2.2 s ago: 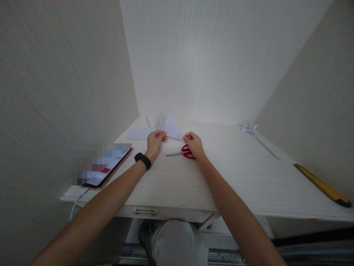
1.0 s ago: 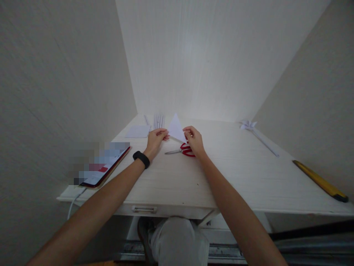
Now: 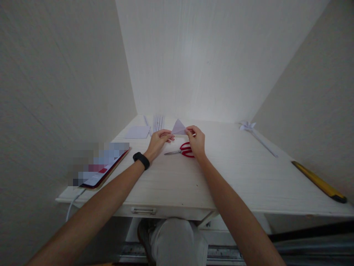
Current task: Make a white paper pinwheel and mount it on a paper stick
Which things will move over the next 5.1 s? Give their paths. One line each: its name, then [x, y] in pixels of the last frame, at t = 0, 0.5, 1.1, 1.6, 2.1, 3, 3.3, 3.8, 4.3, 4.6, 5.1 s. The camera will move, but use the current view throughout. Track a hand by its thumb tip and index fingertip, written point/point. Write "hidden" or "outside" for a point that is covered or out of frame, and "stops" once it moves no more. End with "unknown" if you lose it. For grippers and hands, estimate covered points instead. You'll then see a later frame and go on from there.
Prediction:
folded white paper square: [179, 129] [173, 127] [172, 127] [174, 129] [176, 130] [179, 133] [180, 133] [180, 133] [174, 142] [174, 142] [169, 139]
left hand: [174, 135]/[172, 134] [169, 131]/[166, 131] [168, 132]/[166, 132] [170, 134]/[168, 135] [171, 135]/[170, 137] [174, 138]/[172, 139] [175, 138]/[174, 140] [173, 136]/[174, 138] [176, 139]/[177, 138] [177, 140]/[177, 139] [170, 135]/[170, 135]
right hand: [187, 130]/[186, 131] [187, 132]/[186, 133] [187, 133]/[186, 134] [186, 132]/[185, 133] [185, 132]/[185, 133] [186, 132]/[186, 134] [187, 131]/[186, 132] [186, 131]/[185, 134] [178, 136]/[178, 138] [177, 137]/[178, 138] [182, 142]/[175, 137]

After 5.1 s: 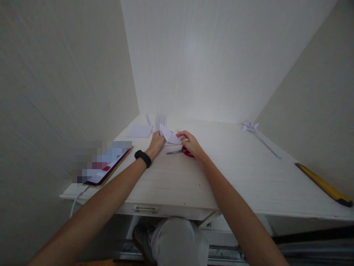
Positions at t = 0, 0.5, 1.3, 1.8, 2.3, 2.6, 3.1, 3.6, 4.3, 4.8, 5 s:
folded white paper square: [171, 138] [169, 137] [177, 137] [179, 136] [180, 135] [179, 136] [179, 140] [181, 140] [173, 132] stops
left hand: [172, 134]/[172, 134] [171, 134]/[172, 133] [178, 137]/[176, 135] [178, 138]/[177, 133] [179, 137]/[179, 133] [170, 127]/[180, 134] [177, 135]/[178, 135] [180, 141]/[179, 136] [173, 132]/[169, 132] stops
right hand: [183, 141]/[177, 136] [175, 146]/[173, 135] [180, 135]/[179, 134] [182, 134]/[182, 135] stops

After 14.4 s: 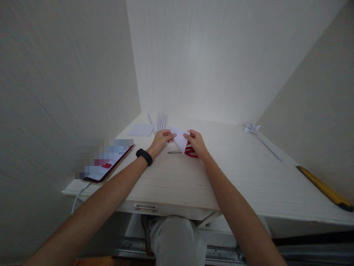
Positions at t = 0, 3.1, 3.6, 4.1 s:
folded white paper square: [180, 139] hidden hidden [184, 148]

